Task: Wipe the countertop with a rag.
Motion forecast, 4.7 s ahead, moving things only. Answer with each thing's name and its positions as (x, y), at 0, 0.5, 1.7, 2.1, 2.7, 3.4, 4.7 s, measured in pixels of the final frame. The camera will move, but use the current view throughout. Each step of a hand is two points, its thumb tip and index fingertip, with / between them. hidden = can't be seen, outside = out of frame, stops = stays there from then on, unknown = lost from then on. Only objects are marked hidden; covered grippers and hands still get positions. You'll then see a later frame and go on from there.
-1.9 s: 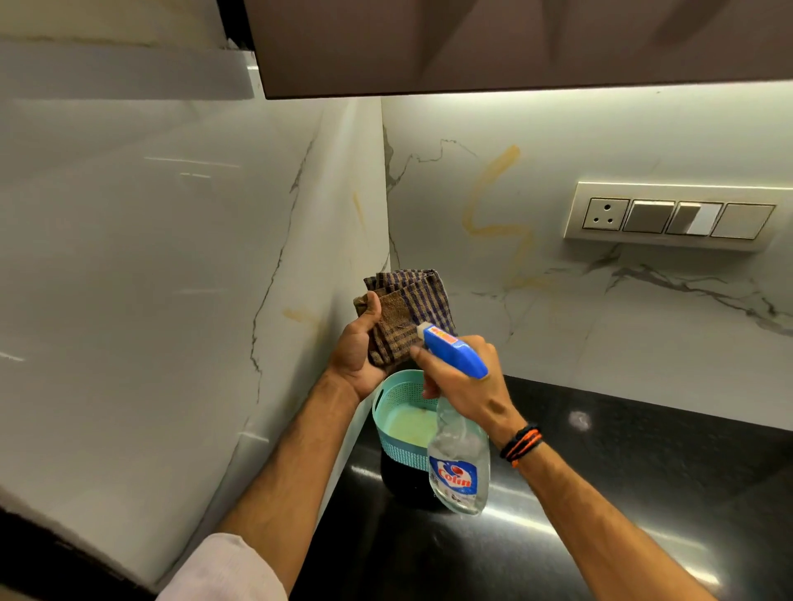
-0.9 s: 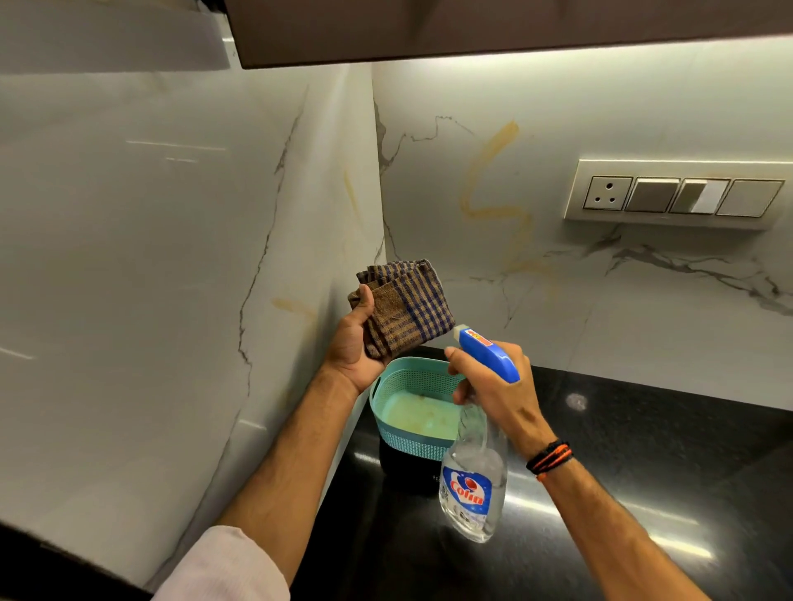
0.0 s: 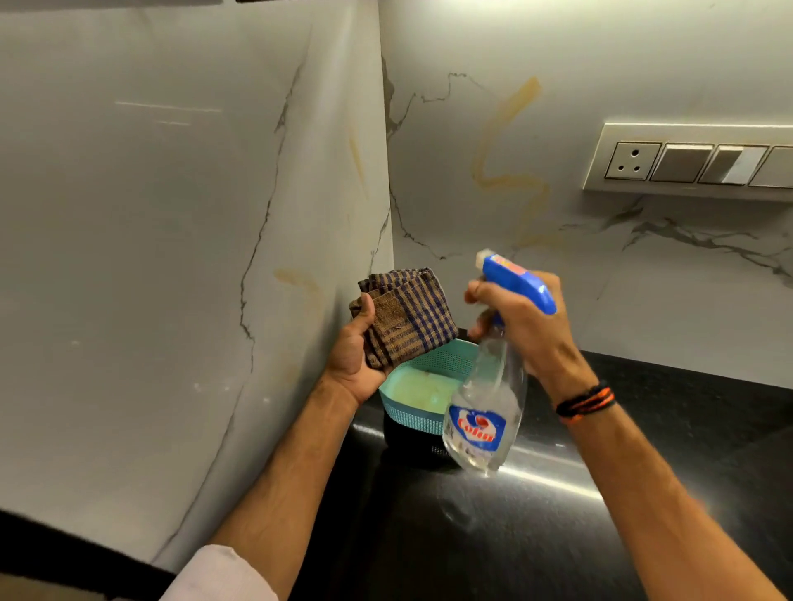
brown and blue checkered rag: (408, 317) (375, 382) (378, 394) (380, 384) (392, 388) (424, 477) outside
clear spray bottle with blue nozzle: (493, 369) (428, 317) (404, 285) stops
teal plastic basket: (429, 389) (429, 389) (438, 376) (428, 335) (433, 318) (433, 330) (433, 330)
left hand: (370, 296)/(398, 300) (346, 371)/(371, 366) (349, 381)/(371, 380) (351, 373)/(375, 371) (364, 373)/(389, 374) (415, 464)/(424, 453) outside/(354, 580)
right hand: (470, 284)/(474, 301) (405, 263)/(422, 263) (419, 418)/(429, 412) (415, 366)/(423, 364) (410, 328)/(419, 333) (436, 465)/(415, 458) outside/(410, 564)

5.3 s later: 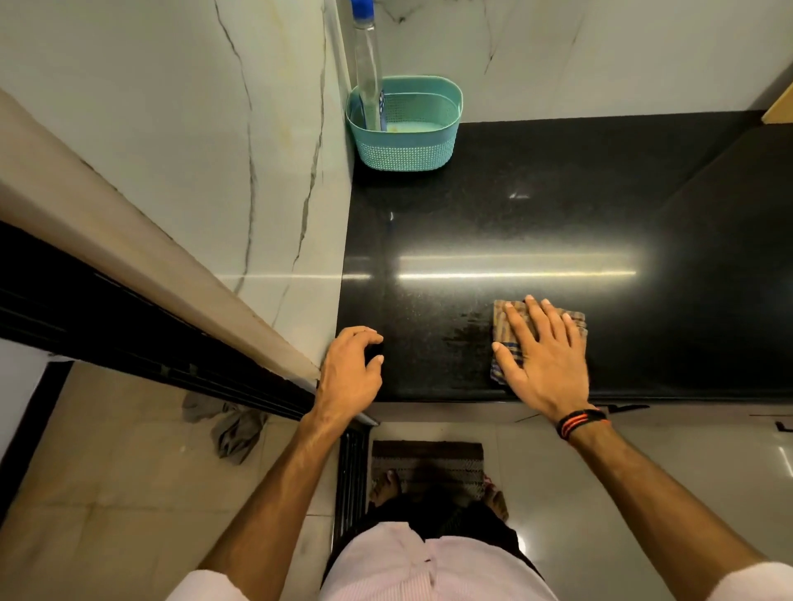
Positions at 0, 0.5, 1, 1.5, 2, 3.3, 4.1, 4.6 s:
brown and blue checkered rag: (538, 343) (388, 333) (477, 285) (489, 282) (388, 246) (437, 201) (486, 168) (463, 122)
left hand: (379, 355)/(381, 334) (368, 305)/(362, 290) (393, 292)/(375, 271) (391, 273)/(375, 259) (379, 221)/(367, 213) (389, 205)/(375, 199) (415, 141)/(421, 131) (415, 129)/(415, 120)
right hand: (500, 344)/(511, 309) (347, 348)/(356, 307) (447, 289)/(455, 261) (457, 285)/(465, 252) (366, 249)/(362, 234) (411, 205)/(420, 184) (459, 165)/(470, 145) (410, 132)/(400, 121)

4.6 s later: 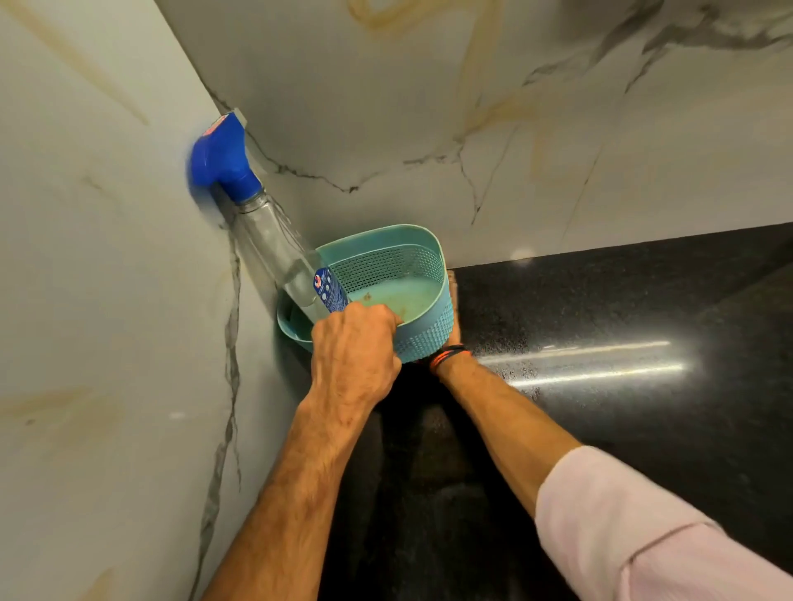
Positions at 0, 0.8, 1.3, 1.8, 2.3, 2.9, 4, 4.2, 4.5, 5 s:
brown and blue checkered rag: (451, 288) (494, 346) (484, 294) (520, 382) outside outside outside outside (672, 498) (756, 401)
teal plastic basket: (369, 295) (372, 319) stops
left hand: (384, 337)/(384, 320) (376, 361)/(384, 353) (414, 401)/(421, 343) (490, 500)/(478, 442) outside outside (567, 522)/(526, 467) (563, 520)/(524, 465) (564, 520)/(532, 466) (556, 447)/(523, 411)
right hand: (383, 310)/(369, 292) (459, 350)/(468, 315) (452, 300)/(459, 273) (483, 398)/(487, 352) outside/(553, 600) outside outside outside (621, 518)/(621, 447) (713, 412)/(708, 365)

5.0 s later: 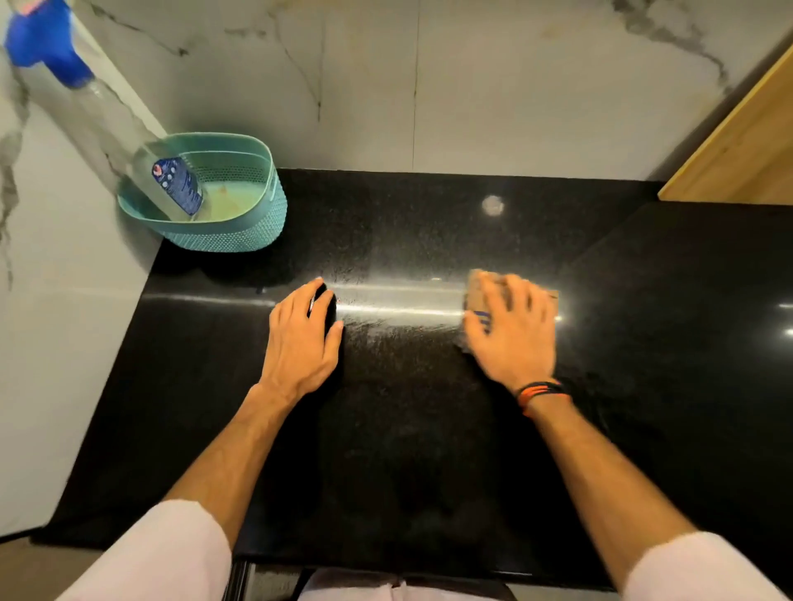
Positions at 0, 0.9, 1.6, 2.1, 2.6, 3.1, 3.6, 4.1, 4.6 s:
brown and blue checkered rag: (509, 313) (378, 273) (467, 232) (411, 203) (571, 214) (557, 239) (598, 449) (653, 551) outside
left hand: (337, 324)/(327, 296) (323, 288)/(322, 256) (355, 250)/(347, 218) (357, 253)/(354, 219) (374, 246)/(364, 219) (405, 278)/(389, 252) (521, 450)/(493, 409) (551, 490)/(523, 443) (555, 489)/(530, 440)
right hand: (475, 317)/(489, 282) (347, 279)/(365, 247) (431, 234)/(450, 212) (381, 202)/(393, 184) (546, 206)/(561, 193) (525, 240)/(536, 219) (563, 464)/(567, 408) (611, 567)/(613, 497) outside

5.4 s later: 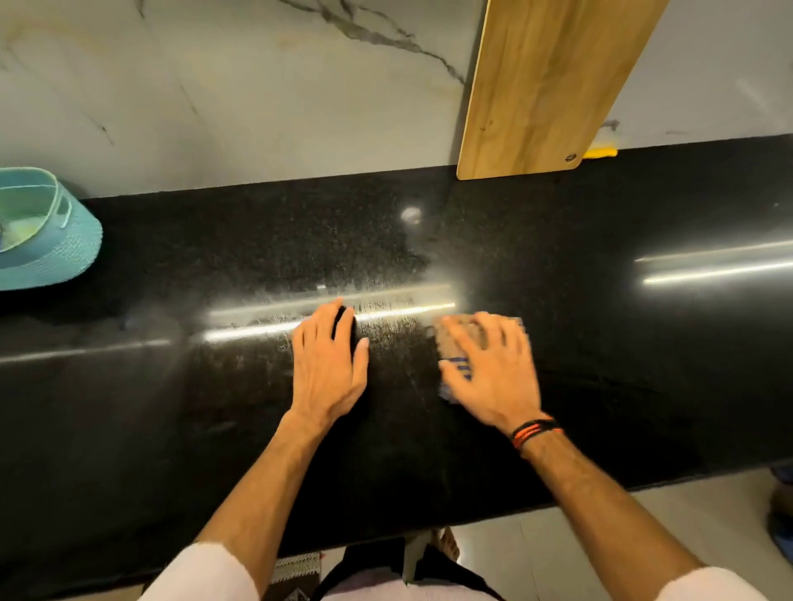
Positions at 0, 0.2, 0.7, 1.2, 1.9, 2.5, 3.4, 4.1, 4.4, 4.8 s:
brown and blue checkered rag: (480, 356) (566, 336) (399, 309) (523, 260) (410, 209) (431, 210) (456, 268) (588, 450) (714, 416) (602, 410)
left hand: (361, 342)/(345, 315) (367, 331)/(346, 300) (353, 328)/(348, 298) (374, 264)/(356, 243) (363, 250)/(351, 227) (365, 251)/(352, 228) (366, 263)/(352, 240) (519, 420)/(490, 382) (530, 409)/(494, 367) (527, 408)/(492, 367)
right hand: (447, 368)/(451, 323) (536, 339)/(547, 309) (366, 317)/(373, 276) (494, 264)/(503, 240) (385, 212)/(389, 191) (410, 214)/(413, 191) (432, 275)/(436, 248) (564, 472)/(554, 416) (684, 424)/(677, 380) (570, 423)/(565, 373)

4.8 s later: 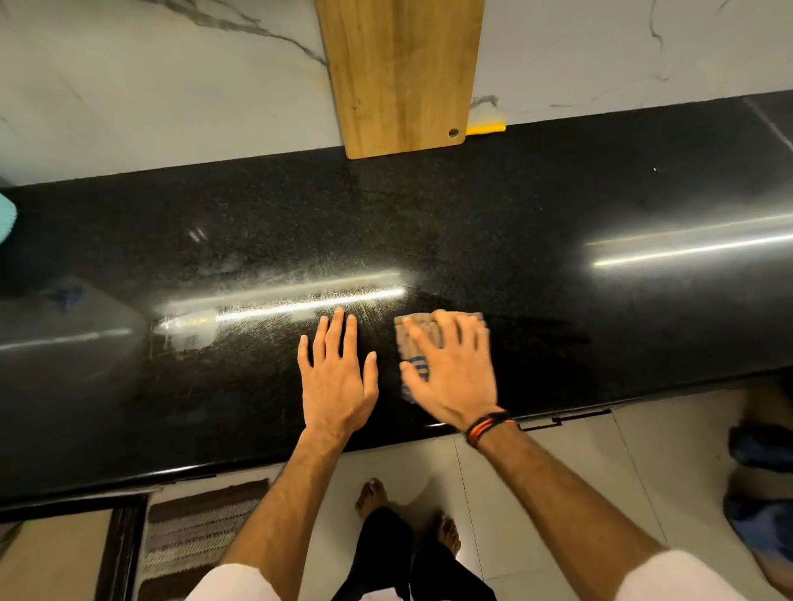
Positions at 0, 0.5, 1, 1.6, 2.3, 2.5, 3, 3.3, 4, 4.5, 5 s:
brown and blue checkered rag: (441, 356) (526, 300) (454, 283) (526, 251) (373, 253) (371, 251) (491, 216) (411, 209) (455, 185) (411, 186) (407, 177)
left hand: (370, 355)/(347, 320) (368, 352)/(348, 319) (369, 352)/(348, 319) (368, 352)/(347, 319) (369, 353)/(348, 320) (345, 286)/(329, 262) (333, 227)/(315, 205) (334, 226)/(316, 205) (322, 230)/(316, 204) (330, 206)/(311, 185) (330, 205)/(311, 185)
right hand: (407, 367)/(413, 324) (500, 309)/(508, 280) (424, 295)/(433, 265) (500, 257)/(511, 233) (346, 264)/(352, 239) (346, 261)/(352, 234) (465, 220)/(477, 196) (386, 214)/(395, 190) (430, 190)/(437, 168) (387, 191)/(393, 169) (386, 182)/(389, 162)

